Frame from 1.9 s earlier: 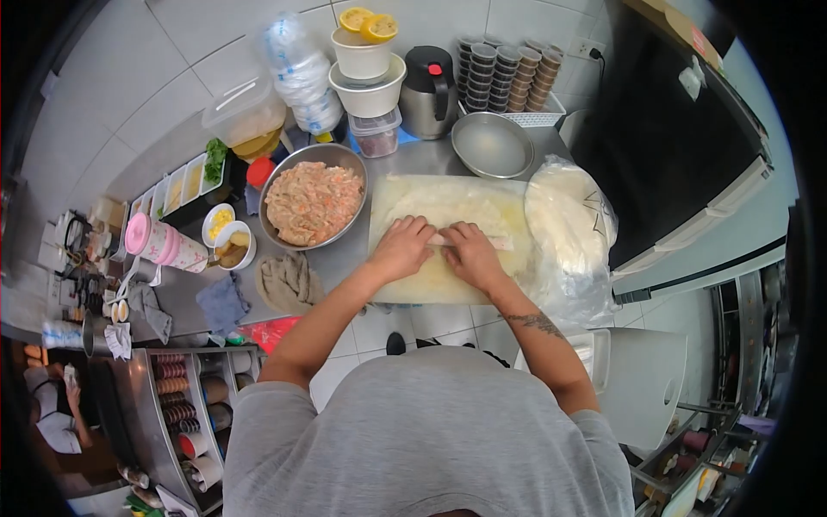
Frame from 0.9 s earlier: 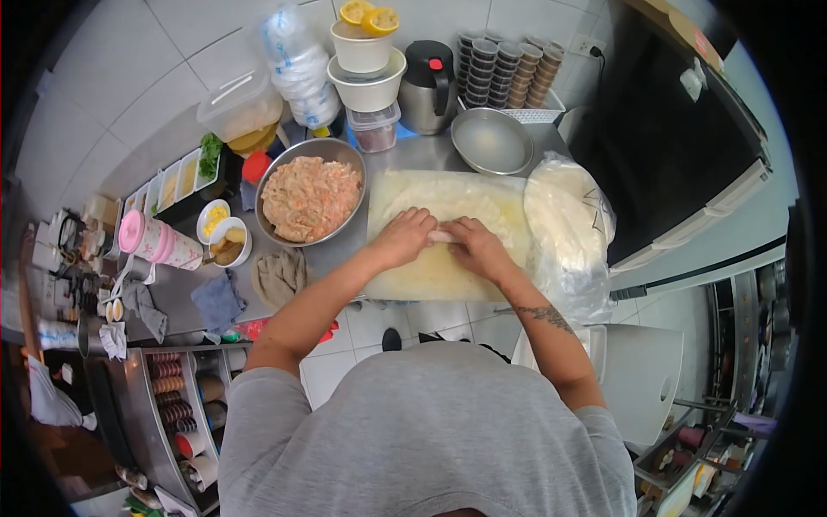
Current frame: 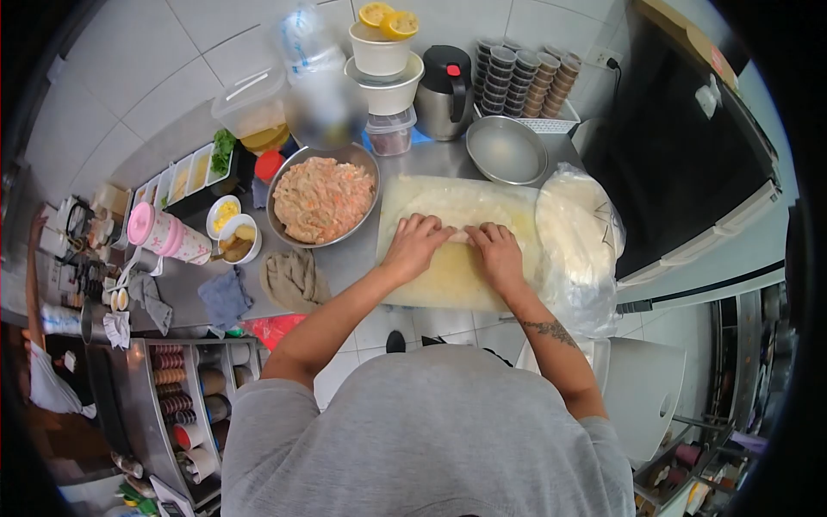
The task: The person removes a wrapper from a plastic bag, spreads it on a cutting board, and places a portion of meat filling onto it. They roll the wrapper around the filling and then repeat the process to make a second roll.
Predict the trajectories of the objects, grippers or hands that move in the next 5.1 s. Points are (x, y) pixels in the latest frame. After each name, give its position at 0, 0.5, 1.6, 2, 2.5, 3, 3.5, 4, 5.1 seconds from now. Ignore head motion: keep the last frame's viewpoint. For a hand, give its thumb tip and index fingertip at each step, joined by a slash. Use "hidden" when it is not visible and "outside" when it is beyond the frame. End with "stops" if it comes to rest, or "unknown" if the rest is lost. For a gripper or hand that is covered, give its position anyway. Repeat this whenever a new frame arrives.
filled spring roll: (459, 235) (462, 224) (460, 212) (459, 205) (455, 198) (455, 191) (460, 220) (549, 228) (553, 229)
left hand: (434, 244)/(452, 233) (443, 236)/(458, 220) (435, 214)/(454, 202) (434, 210)/(448, 197) (436, 208)/(449, 193) (435, 201)/(448, 184) (446, 225)/(450, 213) (565, 225)/(561, 207) (499, 173)/(502, 171)
right hand: (475, 247)/(469, 229) (478, 234)/(472, 216) (485, 222)/(477, 205) (482, 216)/(474, 196) (470, 219)/(460, 194) (466, 204)/(458, 185) (462, 225)/(467, 209) (510, 222)/(510, 213) (546, 169)/(554, 194)

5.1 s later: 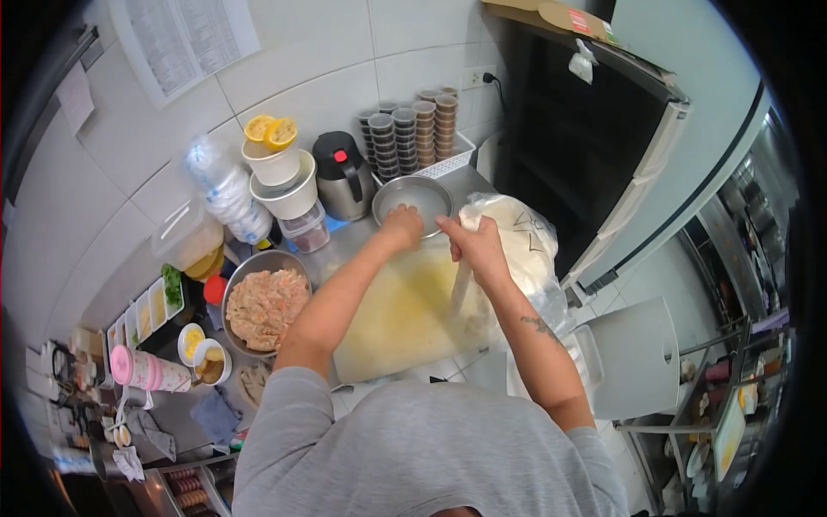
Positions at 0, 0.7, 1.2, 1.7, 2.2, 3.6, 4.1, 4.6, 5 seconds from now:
filled spring roll: (464, 269) (453, 267) (453, 268) (452, 270) (452, 276) (472, 264) (470, 252) (466, 261) (435, 280)
left hand: (413, 231)/(415, 228) (434, 230)/(457, 210) (413, 243)/(450, 215) (427, 231)/(454, 217) (450, 225)/(448, 216) (407, 226)/(412, 228) (443, 201)/(449, 189) (428, 276)/(424, 267) (411, 270)/(414, 260)
right hand: (439, 220)/(453, 238) (433, 213)/(428, 221) (434, 218)/(439, 227) (428, 226)/(435, 233) (422, 241)/(430, 245) (440, 217)/(460, 231) (459, 196)/(477, 212) (540, 240)/(489, 218) (415, 292)/(411, 278)

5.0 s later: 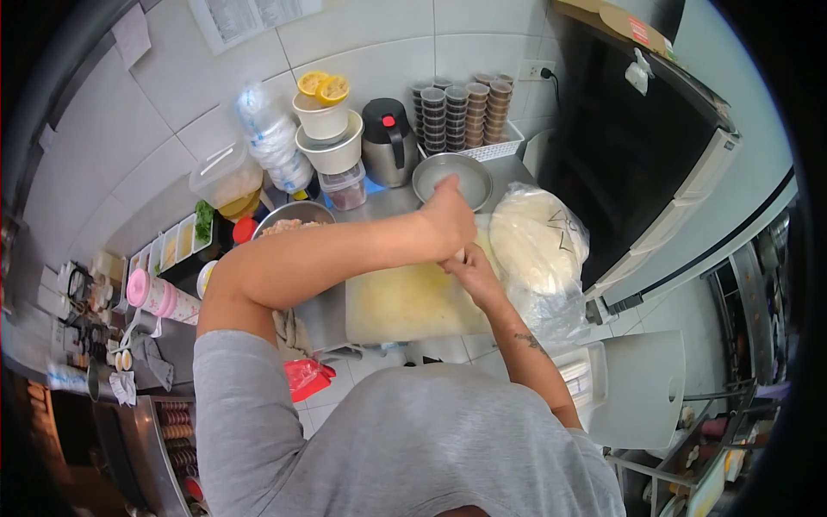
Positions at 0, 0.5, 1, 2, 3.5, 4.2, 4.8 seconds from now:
filled spring roll: (460, 255) (460, 233) (464, 251) (482, 230) (468, 270) (463, 263) (432, 261)
left hand: (438, 240)/(443, 231) (456, 227)/(454, 217) (452, 188)/(465, 183) (459, 166)/(477, 160) (469, 228)/(468, 220) (442, 221)/(470, 209) (407, 271)/(413, 256)
right hand: (438, 262)/(437, 248) (432, 233)/(435, 235) (448, 205)/(449, 215) (466, 182)/(476, 200) (437, 241)/(450, 240) (444, 220)/(447, 225) (455, 274)/(460, 248)

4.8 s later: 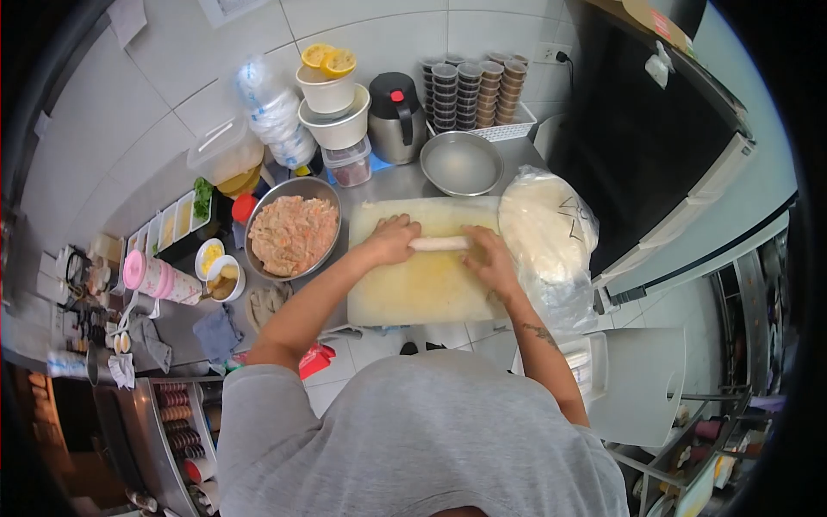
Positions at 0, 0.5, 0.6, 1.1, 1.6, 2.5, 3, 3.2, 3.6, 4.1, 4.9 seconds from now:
filled spring roll: (438, 243) (434, 239) (428, 233) (433, 227) (425, 225) (432, 224) (412, 225) (406, 224) (415, 219) (424, 217) (433, 209)
left hand: (412, 252)/(418, 236) (422, 248)/(423, 232) (411, 242)/(412, 225) (427, 235)/(429, 216) (402, 236)/(401, 220) (449, 200)/(446, 186) (398, 217)/(400, 210) (398, 231)/(402, 220) (401, 226)/(407, 216) (447, 229)/(454, 214) (410, 216)/(414, 199)
right hand: (462, 257)/(468, 230) (460, 246)/(461, 230) (461, 241)/(462, 221) (456, 235)/(457, 217) (452, 233)/(453, 216) (460, 233)/(460, 216) (412, 219)/(412, 212) (411, 213)/(409, 211) (420, 234)/(408, 224) (461, 222)/(460, 204) (465, 220)/(461, 200)

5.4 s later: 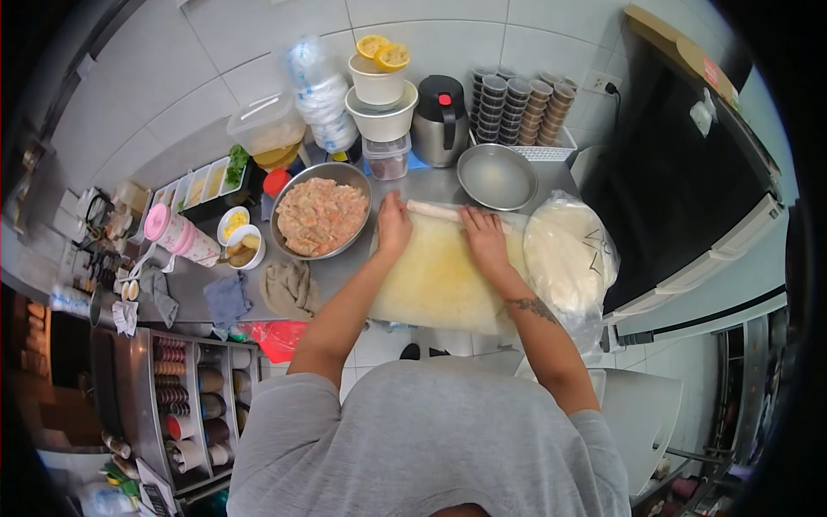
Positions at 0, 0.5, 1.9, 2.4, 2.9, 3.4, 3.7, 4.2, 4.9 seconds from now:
round spring roll wrapper: hidden hidden hidden hidden hidden hidden (566, 281) (588, 287) (456, 267)
plastic bag of wrappers: (570, 264) (570, 264) (571, 253) (572, 256) (571, 255) (571, 252) (572, 252) (590, 270) (568, 266)
left hand: (400, 211)/(398, 194) (404, 211)/(405, 192) (554, 301)/(560, 291) (555, 300)/(564, 289) (556, 296)/(564, 285) (563, 301)/(567, 285) (558, 299)/(559, 293) (617, 252)/(613, 248) (466, 185)/(461, 187)
right hand: (464, 233)/(462, 209) (447, 223)/(434, 201) (607, 283)/(620, 268) (573, 310)/(576, 291) (574, 304)/(577, 291) (574, 294)/(578, 290) (575, 310)/(578, 298) (631, 265)/(636, 257) (543, 249)/(533, 233)

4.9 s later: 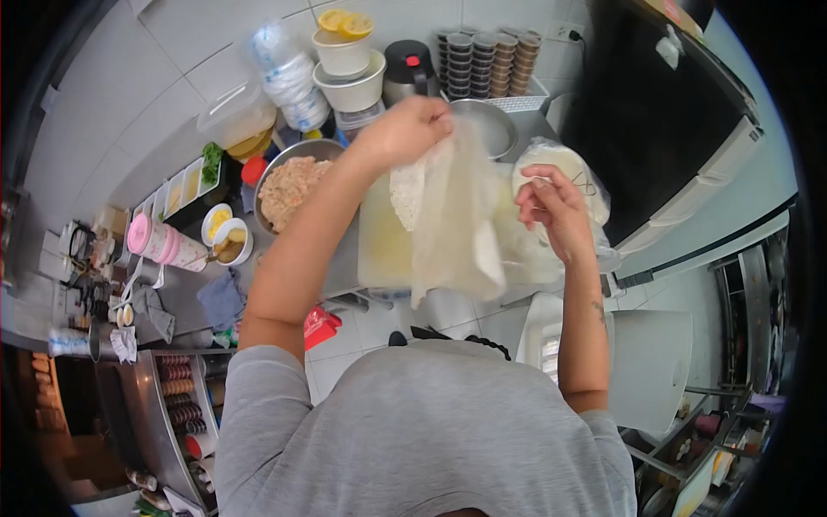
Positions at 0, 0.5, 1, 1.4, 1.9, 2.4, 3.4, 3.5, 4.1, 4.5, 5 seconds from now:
round spring roll wrapper: (452, 213) (425, 210) (424, 233) (440, 234) (438, 233) (434, 249) (442, 239) stops
left hand: (450, 130)/(444, 135) (372, 147)/(381, 153) (367, 259)/(363, 249) (378, 229)/(370, 217) (385, 222)/(374, 204) (373, 223)/(369, 219) (465, 121)/(464, 118) (453, 131)/(453, 125) (417, 189)/(421, 187) (486, 141)/(491, 140) (464, 181)/(465, 179)
right hand: (537, 183)/(523, 170) (486, 203)/(486, 185) (487, 253)/(501, 247) (512, 235)/(526, 230) (469, 288)/(462, 272) (463, 309)/(450, 294) (484, 213)/(494, 203) (484, 213)/(494, 202) (485, 212)/(494, 199) (490, 211)/(493, 200) (497, 209)/(494, 199)

